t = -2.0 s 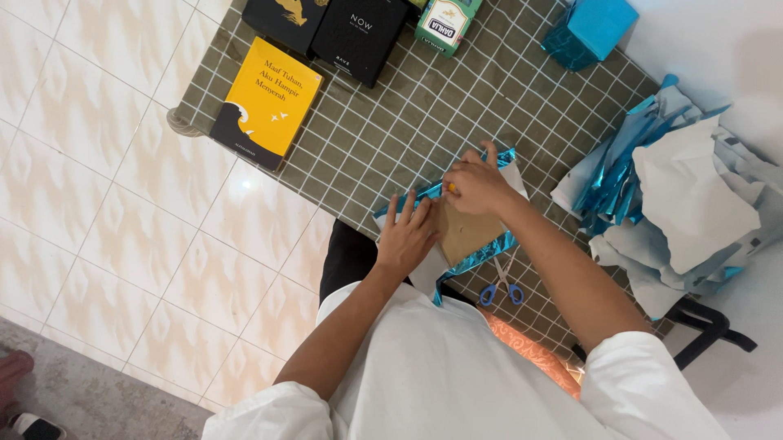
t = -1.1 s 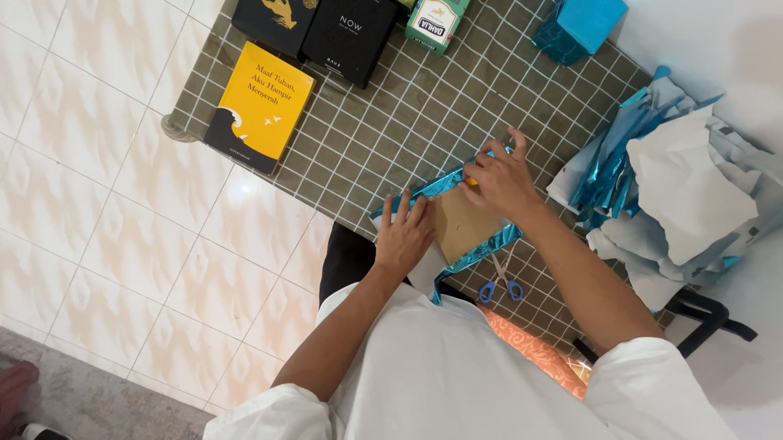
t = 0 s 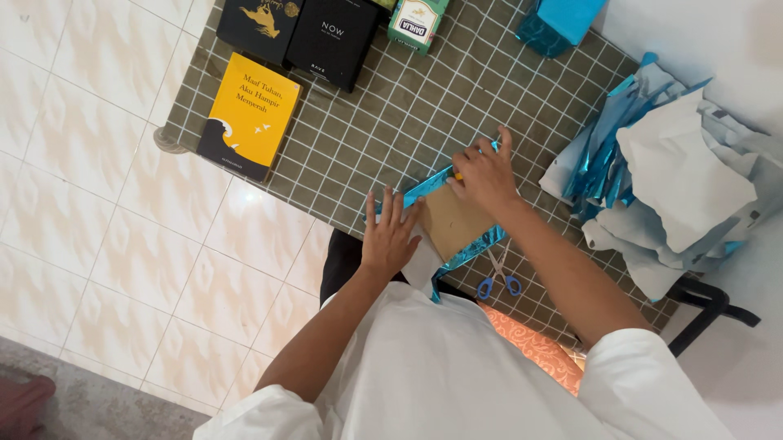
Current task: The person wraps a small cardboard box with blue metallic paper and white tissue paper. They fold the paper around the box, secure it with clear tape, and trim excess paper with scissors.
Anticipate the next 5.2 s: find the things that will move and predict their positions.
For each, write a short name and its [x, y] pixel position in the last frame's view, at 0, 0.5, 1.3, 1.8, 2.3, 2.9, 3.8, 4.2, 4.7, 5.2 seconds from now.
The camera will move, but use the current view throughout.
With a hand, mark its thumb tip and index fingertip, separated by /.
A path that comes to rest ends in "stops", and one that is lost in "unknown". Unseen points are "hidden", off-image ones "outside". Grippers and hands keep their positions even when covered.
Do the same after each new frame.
small yellow roll of clear tape: [459, 176] [463, 176] [459, 173] [470, 173] [466, 180] [462, 178] [452, 174] [454, 174] [456, 176] [434, 138]
blue-handled scissors: [498, 270] [498, 270] [498, 270] [498, 270] [498, 270] [498, 286] [475, 238] [473, 231] [463, 223] [506, 270]
left hand: [417, 240]/[418, 197] [440, 241]/[436, 194] [418, 237]/[410, 203] [431, 221]/[435, 188] [433, 203]/[443, 182] [457, 178]/[457, 170] [449, 175]/[444, 171] [450, 175]/[446, 171] [453, 178]/[449, 174] [439, 138]/[432, 141]
right hand: [452, 182]/[462, 171] [453, 179]/[456, 169] [452, 179]/[455, 167] [470, 189]/[479, 164] [490, 310]/[498, 289] [478, 298]/[496, 289] [463, 258]/[472, 236] [465, 250]/[467, 228] [457, 242]/[458, 220] [489, 277]/[505, 257]

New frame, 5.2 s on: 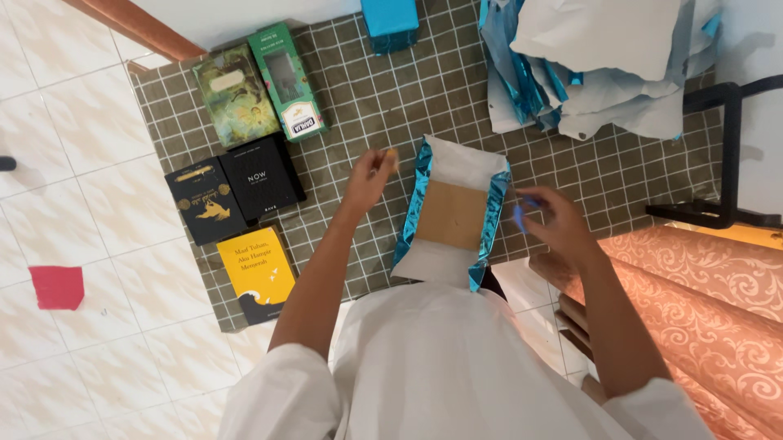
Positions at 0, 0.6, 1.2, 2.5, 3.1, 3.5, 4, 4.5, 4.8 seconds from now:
cardboard box in blue metallic wrapping paper: [453, 215] [450, 212] [449, 210] [483, 207] [517, 228] [553, 253] [596, 268] [592, 328] [540, 351]
small yellow roll of clear tape: [390, 159] [392, 177] stops
blue-handled scissors: [521, 208] [540, 191] [554, 183] stops
left hand: [392, 157]/[392, 161] [426, 186]/[410, 177] [420, 211]/[405, 187] [421, 216]/[405, 192] [441, 224]/[429, 208] [427, 237]/[449, 216] [518, 300]/[495, 267] [493, 405]/[467, 395] outside/[436, 424]
right hand: [518, 221]/[518, 195] [530, 205]/[544, 198] [477, 217]/[488, 209] [558, 243]/[545, 218] [584, 245]/[575, 244] [627, 253]/[629, 242] [662, 277]/[654, 227] [722, 285]/[668, 288] [705, 343]/[658, 331]

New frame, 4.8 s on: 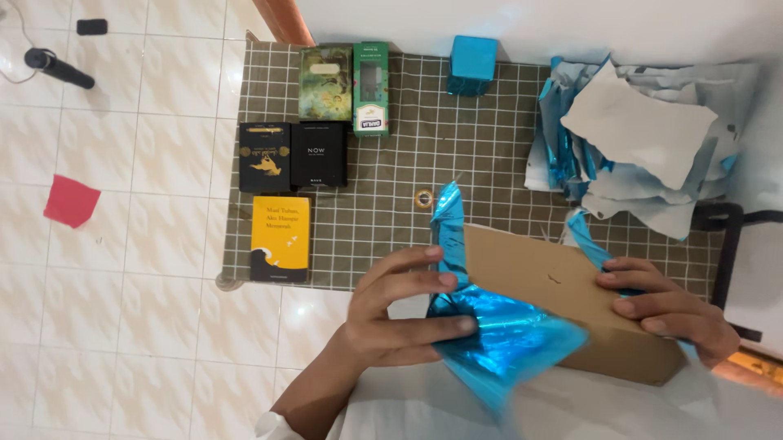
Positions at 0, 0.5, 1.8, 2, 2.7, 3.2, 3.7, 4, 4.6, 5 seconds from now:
cardboard box in blue metallic wrapping paper: [551, 306] [503, 322] [524, 289] [519, 291] [520, 280] [483, 276] [494, 258] [500, 254] [501, 249] [480, 206]
left hand: [445, 358]/[463, 320] [386, 385]/[362, 268] [515, 283]/[545, 216] [521, 291]/[554, 221] [500, 275]/[516, 255] [481, 279]/[497, 270] [452, 274]/[450, 258] [419, 240]/[401, 215] [424, 238]/[395, 184] [438, 226]/[395, 172]
right hand: [682, 343]/[645, 325] [596, 390]/[601, 352] [540, 298]/[544, 217] [536, 302]/[528, 221] [533, 301]/[537, 253] [496, 301]/[511, 256] [535, 284]/[550, 252] [580, 270]/[612, 236] [575, 255]/[613, 219] [552, 218]/[599, 210]

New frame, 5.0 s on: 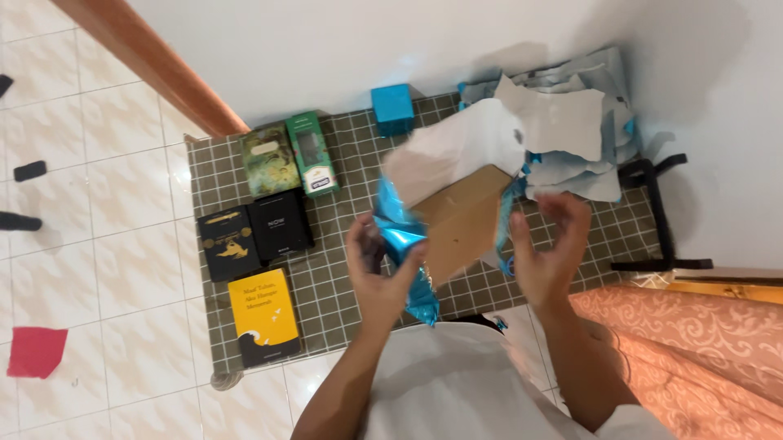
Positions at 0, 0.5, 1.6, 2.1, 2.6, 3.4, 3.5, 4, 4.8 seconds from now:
cardboard box in blue metallic wrapping paper: [453, 222] [455, 240] [429, 223] [422, 245] [429, 248] [436, 247] [434, 244] [417, 285] [456, 280]
left hand: [422, 250]/[371, 214] [432, 275]/[399, 239] [418, 269]/[369, 232] [400, 309]/[372, 215] [420, 330]/[419, 288] [418, 317]/[408, 301] [418, 318]/[409, 302] [411, 335]/[398, 310] [398, 311]/[357, 249]
right hand: [515, 216]/[548, 198] [458, 261]/[463, 234] [449, 266]/[448, 248] [456, 290]/[438, 266] [455, 298]/[439, 275] [452, 308]/[444, 284] [450, 310]/[443, 287] [455, 324]/[440, 296] [512, 305]/[522, 262]

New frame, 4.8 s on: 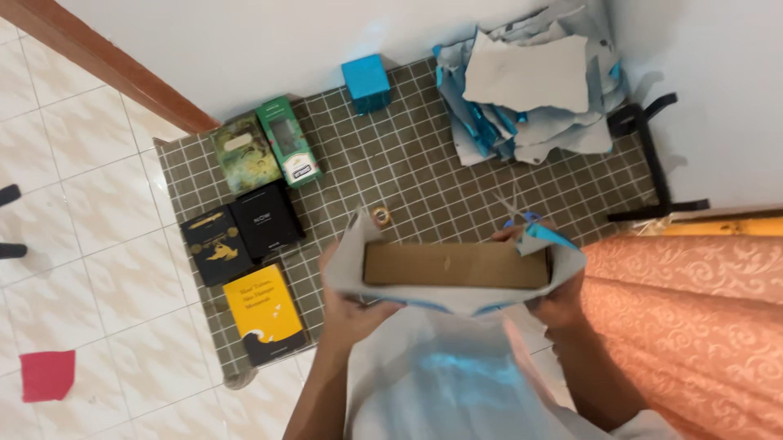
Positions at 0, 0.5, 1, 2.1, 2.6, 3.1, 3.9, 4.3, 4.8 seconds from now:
cardboard box in blue metallic wrapping paper: [455, 265] [543, 300] [553, 294] [445, 275] [430, 286] [504, 260] [571, 295] [565, 276] [564, 282]
left hand: [397, 304]/[349, 243] [446, 325]/[430, 315] [498, 323]/[460, 302] [450, 325]/[460, 311] [431, 322]/[434, 292] [447, 300]/[420, 271] [500, 336]/[496, 310] [488, 299]/[489, 284] [513, 304]/[506, 286]
right hand: [515, 286]/[523, 240] [701, 292]/[587, 257] [652, 276]/[581, 261] [500, 337]/[486, 316] [491, 296]/[476, 257] [567, 344]/[578, 321] [618, 285]/[597, 278] [595, 268]/[573, 250] [568, 285]/[580, 242]

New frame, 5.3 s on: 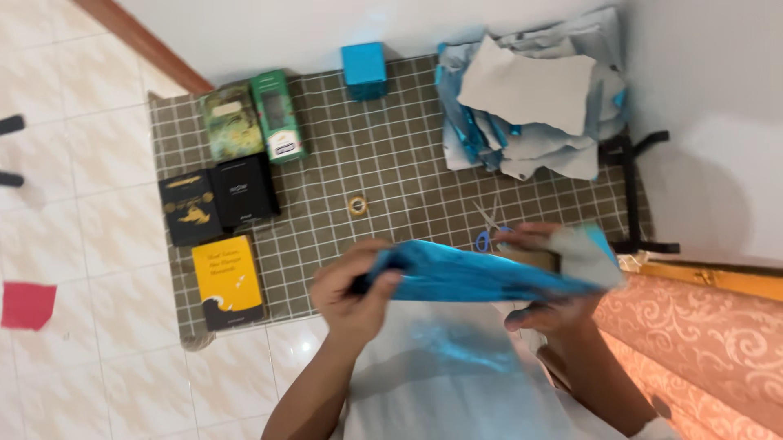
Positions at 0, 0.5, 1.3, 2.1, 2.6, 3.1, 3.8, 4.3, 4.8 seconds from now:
cardboard box in blue metallic wrapping paper: [471, 271] [446, 259] [444, 219] [412, 226] [405, 242] stops
left hand: [399, 274]/[388, 260] [395, 257]/[372, 216] [367, 253]/[290, 197] [381, 240]/[370, 223] [402, 255]/[406, 229] [414, 260]/[422, 222] [415, 253]/[418, 221] [363, 274]/[368, 255] [359, 300]/[367, 279]
right hand: [513, 322]/[561, 241] [513, 276]/[519, 237] [541, 205]/[504, 185] [449, 212]/[460, 188] [434, 234]/[448, 225] [433, 245]/[452, 238] [434, 260]/[453, 258] [461, 264]/[455, 253] [459, 272]/[440, 269]

